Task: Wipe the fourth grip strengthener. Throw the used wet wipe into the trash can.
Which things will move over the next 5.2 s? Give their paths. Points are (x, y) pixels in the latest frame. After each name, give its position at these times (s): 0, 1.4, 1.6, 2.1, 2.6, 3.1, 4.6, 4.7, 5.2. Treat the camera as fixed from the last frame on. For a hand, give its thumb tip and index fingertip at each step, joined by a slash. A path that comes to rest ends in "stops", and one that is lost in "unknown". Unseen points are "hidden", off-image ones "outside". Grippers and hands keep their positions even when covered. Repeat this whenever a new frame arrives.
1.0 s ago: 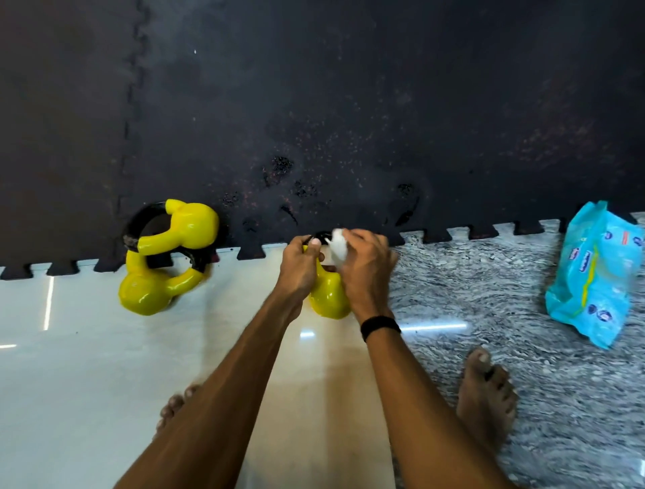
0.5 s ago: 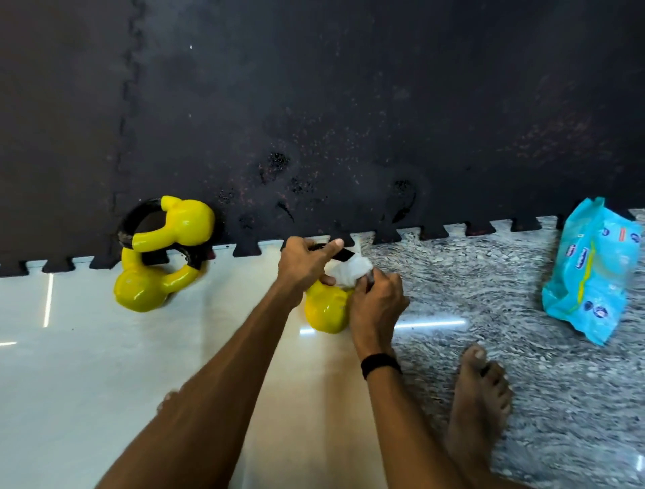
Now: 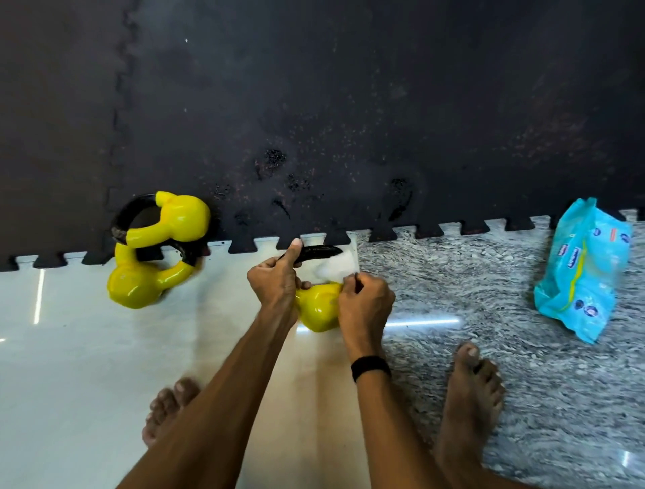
yellow kettlebell with black handle: (319, 296) (246, 275) (246, 275) (246, 275) (246, 275) hidden hidden hidden hidden
white wet wipe: (333, 266) (294, 220) (284, 132) hidden hidden hidden hidden hidden hidden
left hand: (300, 242)/(299, 263) (263, 173)/(252, 167) (211, 107)/(205, 90) unknown
right hand: (350, 276)/(347, 289) (316, 223)/(297, 212) (294, 158)/(285, 113) unknown

